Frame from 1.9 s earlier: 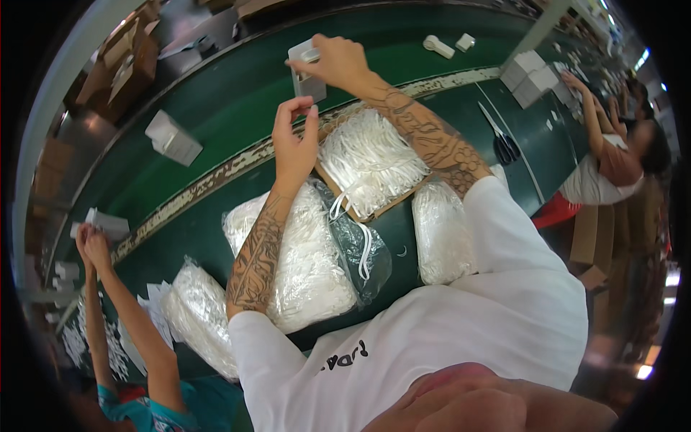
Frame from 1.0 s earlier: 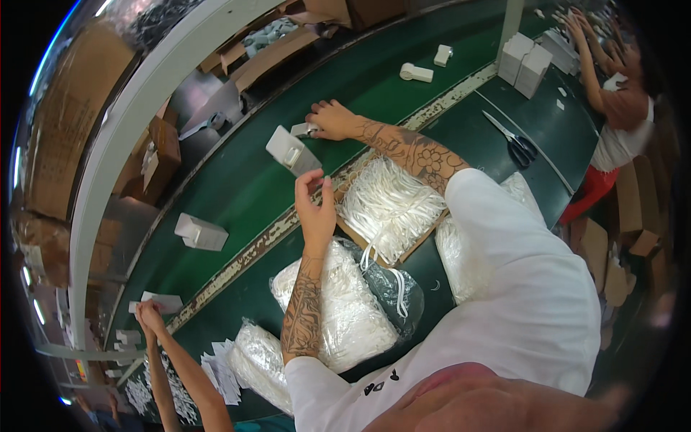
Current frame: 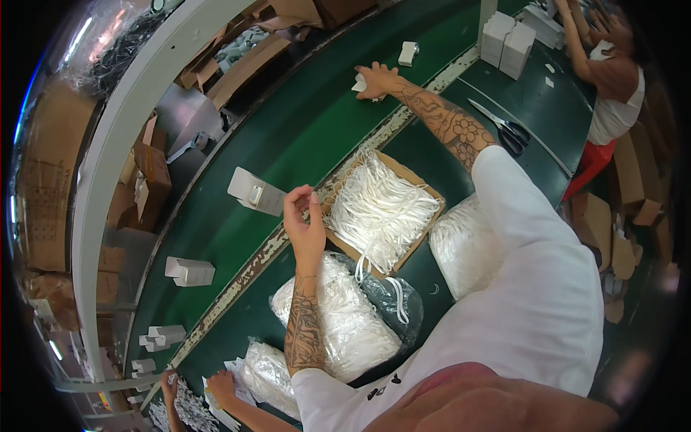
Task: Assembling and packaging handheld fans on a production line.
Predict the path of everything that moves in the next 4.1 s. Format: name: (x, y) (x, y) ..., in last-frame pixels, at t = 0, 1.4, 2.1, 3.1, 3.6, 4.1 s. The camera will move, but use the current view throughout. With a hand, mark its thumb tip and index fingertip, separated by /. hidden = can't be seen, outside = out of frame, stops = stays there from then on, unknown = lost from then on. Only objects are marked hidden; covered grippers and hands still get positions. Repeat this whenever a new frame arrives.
white handheld fan: (367, 89) (421, 147) stops
white handheld fan: (363, 79) (397, 138) stops
white handheld fan: (408, 53) (408, 53) (377, 70) (436, 122) stops
bundle of white wrist straps: hidden hidden hidden hidden (310, 281) (378, 295)
left hand: (315, 196)/(308, 189) (323, 197)/(321, 191) (327, 196)/(325, 192) (377, 317)/(357, 324) (377, 315)/(356, 327) (359, 318)/(343, 326)
right hand: (358, 100)/(358, 69) (426, 168)/(405, 126) (368, 80)/(374, 56) (395, 230)/(378, 226) (336, 294)/(327, 284) (386, 305)/(382, 289)

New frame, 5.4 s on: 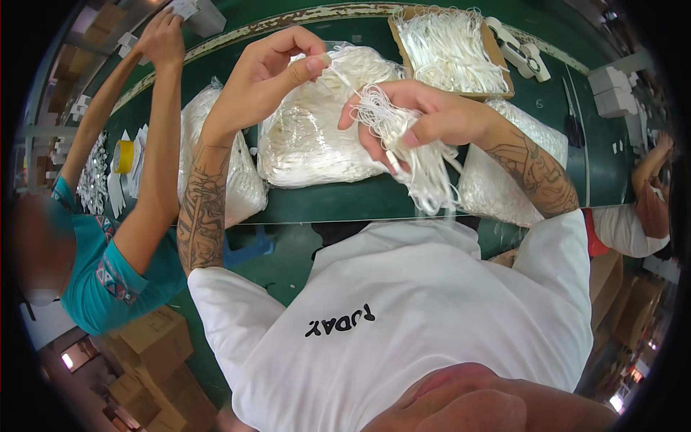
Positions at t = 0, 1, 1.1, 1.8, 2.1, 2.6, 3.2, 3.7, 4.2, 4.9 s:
dark-handled scissors: (572, 117) hidden hidden (570, 121) (565, 114) (596, 119) (441, 91) (441, 91) (446, 98) (439, 116)
bundle of white wrist straps: (408, 146) (461, 49) (461, 39) (459, 51) (449, 51) (447, 53) (449, 54) (456, 64) (459, 75) (456, 80)
left hand: (322, 68)/(325, 66) (428, 24)/(416, 30) (416, 12)/(410, 21) (411, 56)/(405, 63) (404, 53)/(401, 55) (397, 61)/(398, 52) (397, 58)/(391, 51) (388, 53)/(396, 51) (387, 61)/(405, 58) (388, 57)/(408, 57)
right hand: (401, 148)/(353, 134) (479, 52)/(452, 13) (481, 43)/(462, 11) (570, 125)/(578, 136) (569, 129)/(576, 130) (615, 130)/(570, 118) (448, 83)/(438, 133) (449, 83)/(435, 136) (455, 89)/(437, 140) (440, 110)/(442, 165)

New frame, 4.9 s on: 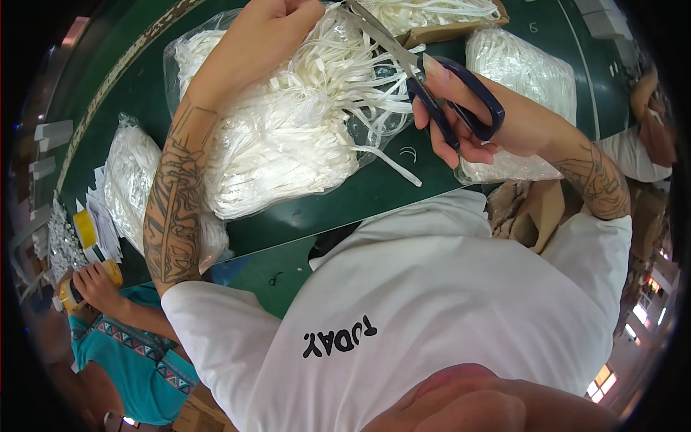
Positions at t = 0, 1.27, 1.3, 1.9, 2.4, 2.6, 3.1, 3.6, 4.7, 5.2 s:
dark-handled scissors: (412, 65) (407, 76) (407, 75) (392, 58) (388, 56) (389, 54) (527, 108) (579, 56) stops
bundle of white wrist straps: (426, 11) (420, 7) (420, 5) (420, 3) (421, 6) (421, 8) outside outside outside outside
left hand: (315, 2)/outside (316, 4)/outside (315, 9)/(348, 2) (317, 14)/outside (320, 27)/(348, 5) (319, 31)/(347, 6) (294, 16)/outside (367, 15)/outside outside (384, 43)/(383, 18)
right hand: (418, 64)/(433, 135) (404, 105)/(428, 134) (406, 104)/(429, 135) (390, 71)/(416, 120) (388, 57)/(421, 116) (386, 64)/(412, 113) (541, 143)/(530, 140) (579, 69)/(580, 69) (584, 39)/(584, 31) outside

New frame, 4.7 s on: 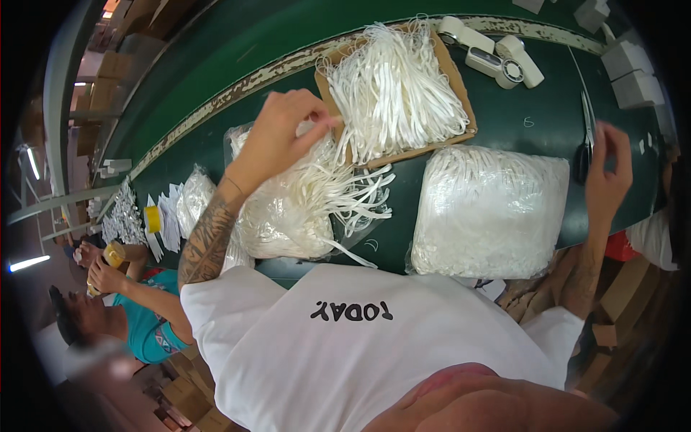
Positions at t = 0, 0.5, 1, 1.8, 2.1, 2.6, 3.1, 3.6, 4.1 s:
bundle of white wrist straps: hidden hidden hidden (329, 181) (323, 185) (359, 180) (342, 208) (298, 189) (322, 194)
left hand: (331, 128)/(322, 121) (364, 164)/(368, 139) (308, 168)/(313, 144) (288, 175)/(296, 155) (280, 165)/(295, 154) (285, 183)/(288, 164) (272, 184)/(267, 183) (262, 176)/(242, 187) (298, 193)/(301, 178)
right hand: (587, 130)/(589, 119) (422, 82)/(400, 68) (338, 151)/(321, 142) (340, 145)/(324, 136) (334, 218)/(301, 196) (325, 157)/(289, 159) (315, 226)/(315, 208) (260, 203)/(259, 187) (409, 44)/(429, 44)

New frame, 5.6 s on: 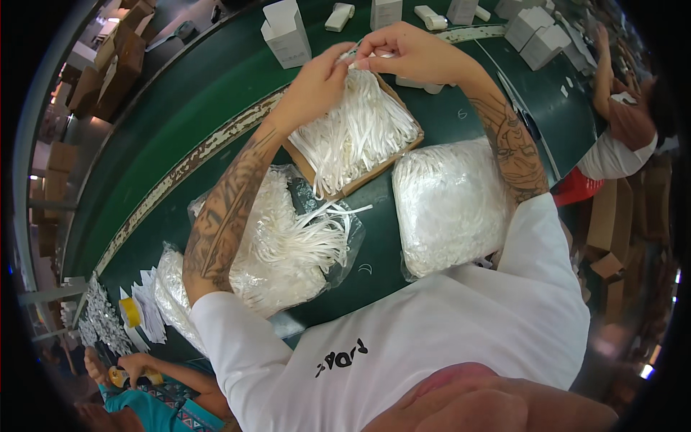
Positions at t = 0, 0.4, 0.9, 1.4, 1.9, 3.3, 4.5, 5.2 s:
single white wrist strap: (345, 58) (291, 78) (240, 29) (189, 52) (214, 60) hidden hidden hidden
single white wrist strap: (365, 56) outside outside outside outside (184, 73) stops
white handheld fan: (339, 16) (339, 16) (339, 16) (339, 16) (339, 16) (252, 48) (171, 147) (202, 169)
white handheld fan: (430, 17) (430, 17) (430, 17) (430, 17) (430, 17) (345, 32) (114, 98) (291, 154)
left hand: (348, 57)/(354, 59) (272, 39)/(286, 43) (247, 28)/(246, 19) (230, 44)/(230, 37) (206, 49)/(213, 26) (265, 65)/(250, 51) (201, 156)/(171, 136) (208, 190)/(196, 187)
right hand: (368, 60)/(367, 58) outside/(410, 2) outside outside (352, 4)/outside (340, 42)/(344, 29) (329, 24)/(293, 4) (318, 149)/(314, 188)

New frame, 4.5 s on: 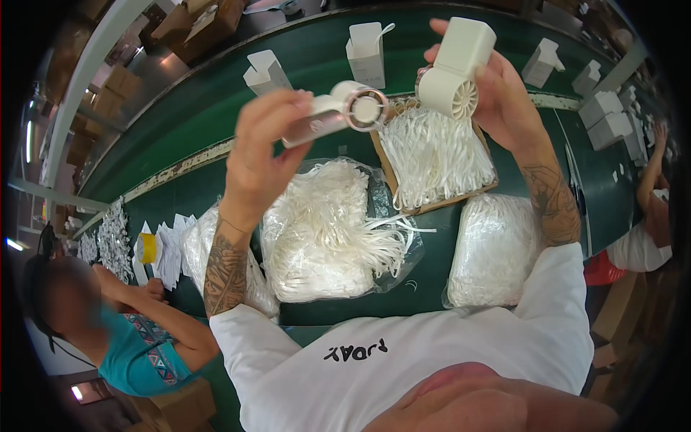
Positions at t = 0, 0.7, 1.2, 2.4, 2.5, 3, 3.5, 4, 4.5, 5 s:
white handheld fan: (337, 113) (332, 145) (342, 155) (358, 172) (356, 168) (173, 128) (161, 111) (157, 115) (156, 119) (154, 125)
white handheld fan: (456, 68) (431, 166) (431, 180) (424, 168) (425, 167) (283, 136) (215, 67) (210, 89) hidden hidden
left hand: (308, 132)/(301, 102) (311, 166)/(314, 159) (320, 179)/(327, 169) (331, 199)/(343, 197) (328, 191)/(341, 190) (192, 116)/(179, 90) (172, 103)/(166, 89) (172, 106)/(169, 91) (165, 112)/(161, 98) (153, 126)/(155, 113)
right hand: (476, 70)/(435, 32) (433, 168)/(435, 200) (426, 202)/(427, 215) (423, 191)/(418, 196) (421, 189)/(417, 195) (358, 152)/(349, 90) (238, 67)/(254, 42) (228, 91)/(234, 69) (227, 110)/(224, 95) (301, 188)/(286, 170)

